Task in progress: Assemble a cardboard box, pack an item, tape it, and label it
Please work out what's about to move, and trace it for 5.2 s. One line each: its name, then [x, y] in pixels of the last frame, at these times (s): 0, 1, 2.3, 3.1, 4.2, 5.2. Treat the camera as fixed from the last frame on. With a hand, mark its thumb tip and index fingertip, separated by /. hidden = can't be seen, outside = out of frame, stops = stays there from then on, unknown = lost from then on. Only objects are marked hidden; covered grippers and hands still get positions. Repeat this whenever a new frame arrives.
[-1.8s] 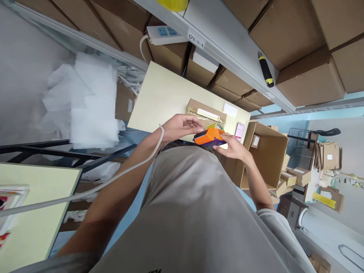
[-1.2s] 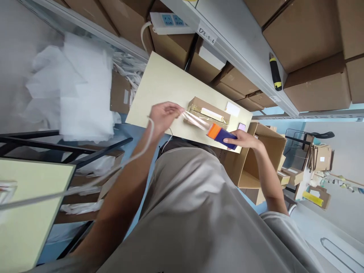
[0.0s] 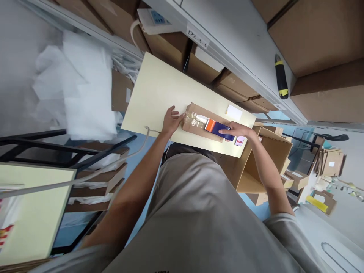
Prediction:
orange and blue tape dispenser: [220, 130] [232, 135] [234, 132] [233, 138] stops
small brown cardboard box: [205, 124] [208, 125] [205, 124] [204, 124] [205, 124] [193, 117]
left hand: [185, 113]/[180, 110] [186, 115]/[183, 114] [185, 114]/[183, 114] [192, 116]/[186, 111] [188, 121]/[181, 111] [186, 131]/[168, 119]
right hand: [214, 134]/[224, 137] [217, 133]/[223, 135] [226, 134]/[227, 133] unknown

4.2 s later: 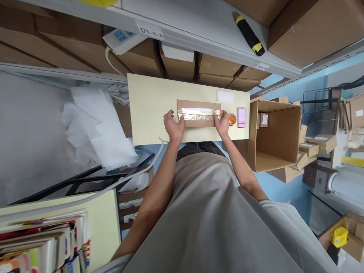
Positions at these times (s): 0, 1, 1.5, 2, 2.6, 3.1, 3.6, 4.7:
orange and blue tape dispenser: [231, 119] [231, 119] [227, 116] [225, 115] [215, 128] [212, 134] [217, 137] [217, 129]
small brown cardboard box: [198, 114] [185, 111] [176, 108] [176, 102] stops
left hand: [182, 117]/[173, 110] [184, 126]/[165, 121] [191, 123]/[172, 123] [193, 113]/[176, 112] [216, 135]/[211, 132] [206, 137]/[200, 132] [207, 141]/[207, 135] [195, 128]/[196, 130]
right hand: [215, 111]/[222, 110] [207, 127]/[208, 121] [222, 123]/[224, 116] [222, 118]/[225, 114] [215, 130]/[213, 130] [215, 138]/[214, 135] [222, 140]/[219, 136] [222, 134]/[224, 130]

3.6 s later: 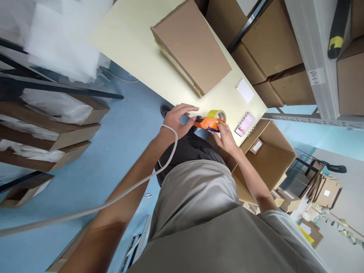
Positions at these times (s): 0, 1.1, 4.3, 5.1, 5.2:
orange and blue tape dispenser: [209, 123] [213, 116] [206, 103] [221, 126] [228, 123]
small brown cardboard box: [191, 49] [191, 49] [194, 68] stops
left hand: [194, 117]/[199, 111] [191, 96]/[189, 100] [173, 71]/[174, 41] [220, 93]/[219, 77] [219, 93]/[219, 75]
right hand: [210, 132]/[211, 126] [215, 127]/[219, 126] [204, 111]/[198, 105] [216, 132]/[215, 125] [221, 129]/[220, 123]

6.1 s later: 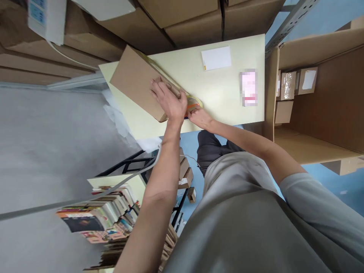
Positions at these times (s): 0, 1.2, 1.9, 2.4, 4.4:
orange and blue tape dispenser: [193, 107] [201, 100] [208, 96] [207, 101] [207, 95]
small brown cardboard box: [147, 83] [160, 93] [166, 93] [162, 97] [177, 109]
left hand: [187, 88]/[186, 91] [189, 110]/[188, 102] [188, 121]/[185, 101] [186, 126]/[180, 106] [146, 111]/[145, 108]
right hand: [193, 114]/[191, 115] [200, 108]/[205, 104] [207, 104]/[212, 97] [189, 124]/[192, 117] [207, 104]/[211, 99]

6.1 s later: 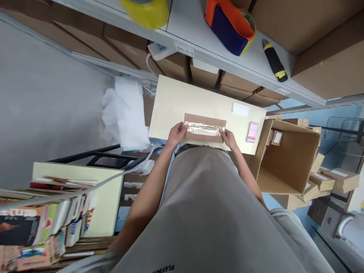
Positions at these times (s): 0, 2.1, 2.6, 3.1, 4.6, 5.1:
small brown cardboard box: [204, 128] [206, 116] stops
white adhesive label: [241, 109] [237, 109] [242, 109] [252, 111] [254, 115] [269, 117]
right hand: [220, 127]/[221, 130] [243, 113]/[242, 113] [243, 112]/[242, 111] [256, 108]/[254, 110] [257, 116]/[254, 118] [271, 119]/[265, 119]

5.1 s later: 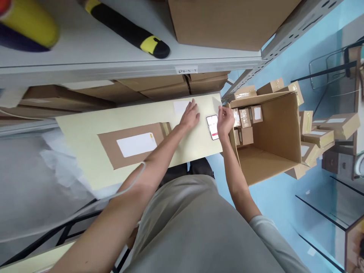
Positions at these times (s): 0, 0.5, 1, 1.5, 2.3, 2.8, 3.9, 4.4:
white adhesive label: [216, 105] [162, 142] [109, 171] [43, 213] [8, 224] [24, 217] [67, 187] outside
white label backing paper: hidden hidden hidden hidden hidden hidden [59, 183] outside
left hand: [204, 115]/[201, 105] [154, 151]/[160, 151] [85, 171]/[95, 159] [32, 237]/[54, 199] outside/[23, 206] outside/[49, 196] [31, 194]/[57, 189] outside
right hand: [221, 106]/[218, 108] [173, 154]/[172, 149] [116, 188]/[127, 177] [34, 233]/[54, 187] [4, 243]/[44, 220] [4, 238]/[44, 219] [58, 204]/[85, 194] outside

